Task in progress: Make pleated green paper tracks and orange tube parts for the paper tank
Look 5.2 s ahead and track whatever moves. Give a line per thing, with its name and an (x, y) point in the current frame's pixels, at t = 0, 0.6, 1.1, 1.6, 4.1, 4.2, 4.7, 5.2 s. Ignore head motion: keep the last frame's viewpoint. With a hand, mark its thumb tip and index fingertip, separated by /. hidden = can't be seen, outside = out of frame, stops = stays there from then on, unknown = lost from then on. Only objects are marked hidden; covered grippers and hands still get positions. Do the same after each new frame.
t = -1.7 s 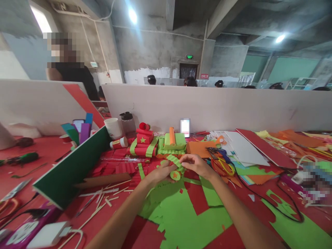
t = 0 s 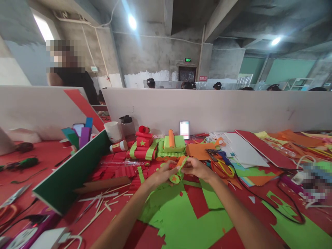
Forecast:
long pleated green paper strip: (179, 166) (176, 168) (175, 169) stops
orange-handled scissors: hidden hidden hidden hidden (216, 157) (216, 154) (202, 154) (196, 155)
left hand: (181, 168)/(179, 166) (173, 173)/(172, 174) (184, 178)/(181, 173) (180, 177)/(179, 177) (177, 174)/(173, 176) (178, 174)/(174, 177) stops
right hand: (181, 173)/(183, 168) (181, 173)/(183, 170) (180, 175)/(181, 173) (179, 174)/(181, 172) (225, 166)/(214, 156) (223, 163)/(212, 151) (207, 164)/(196, 154) (202, 166)/(192, 156)

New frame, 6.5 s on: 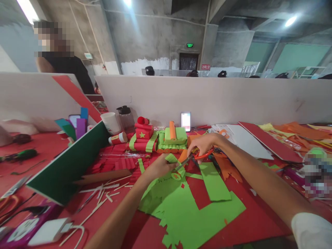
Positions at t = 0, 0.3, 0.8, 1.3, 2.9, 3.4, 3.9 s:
long pleated green paper strip: (174, 163) (174, 160) (174, 159) (173, 159) (170, 155) (151, 143) hidden
orange-handled scissors: (192, 157) (191, 156) (190, 155) (190, 156) (188, 157) (219, 149) (214, 161)
left hand: (181, 165)/(176, 166) (181, 162)/(177, 166) (180, 162)/(177, 165) (180, 162)/(175, 166) (179, 159)/(170, 162) (157, 160)/(155, 150) (166, 158)/(166, 156)
right hand: (201, 164)/(188, 159) (200, 163)/(188, 158) (200, 163)/(187, 157) (200, 163)/(188, 157) (197, 163)/(187, 157) (228, 155)/(219, 150) (223, 166)/(214, 159)

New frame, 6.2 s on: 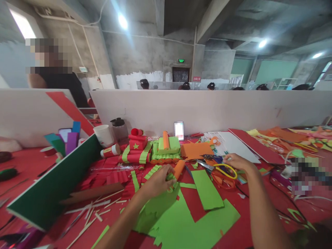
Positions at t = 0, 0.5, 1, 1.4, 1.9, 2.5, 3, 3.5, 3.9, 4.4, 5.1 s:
right hand: (222, 161)/(224, 163) (223, 168)/(223, 167) (223, 169)/(225, 168) (223, 169)/(225, 169) (222, 169)/(226, 169) (221, 168)/(225, 168) (219, 169)/(225, 169) (213, 165)/(222, 168) (217, 160)/(225, 165) (219, 148)/(220, 147) (175, 188)/(169, 166)

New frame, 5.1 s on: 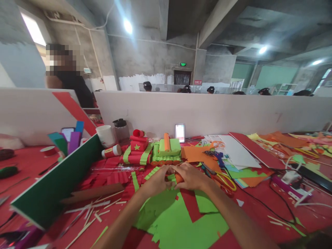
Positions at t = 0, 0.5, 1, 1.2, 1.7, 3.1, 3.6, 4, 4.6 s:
orange paper tube: (179, 177) (178, 169) (176, 170) (177, 173) (178, 177) (176, 176) stops
short pleated green paper piece: (171, 179) (172, 168) (175, 174) (176, 176) (173, 177) (174, 178) (174, 180) (174, 179) (173, 177)
left hand: (175, 184)/(173, 174) (174, 173)/(172, 164) (172, 181)/(173, 167) (169, 179)/(172, 167) (173, 168)/(172, 168) (170, 170)/(171, 165) (172, 171)/(171, 171) (171, 170)/(171, 164) (174, 167)/(176, 171)
right hand: (175, 191)/(169, 168) (176, 174)/(173, 163) (176, 176)/(174, 164) (176, 182)/(174, 168) (175, 186)/(174, 174) (176, 181)/(171, 172) stops

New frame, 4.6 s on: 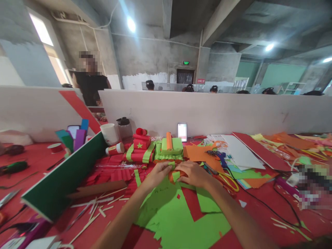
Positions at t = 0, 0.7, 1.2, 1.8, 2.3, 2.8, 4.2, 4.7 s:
orange paper tube: (177, 175) (179, 175) (180, 176) (180, 175) (180, 174) (179, 173) (184, 154) (183, 152)
short pleated green paper piece: (175, 176) (174, 176) (173, 177) (173, 177) (173, 176) (174, 175) (173, 163) (179, 164)
left hand: (176, 166)/(178, 170) (176, 172)/(176, 164) (174, 174)/(175, 172) (173, 178)/(176, 174) (171, 180)/(174, 174) (175, 181)/(177, 168) (175, 164)/(173, 162) (177, 170)/(178, 161)
right hand: (178, 181)/(174, 171) (178, 183)/(175, 170) (177, 185)/(178, 173) (176, 181)/(177, 172) (176, 181)/(176, 171) (177, 178)/(176, 169) (177, 167)/(176, 160) (180, 162)/(178, 156)

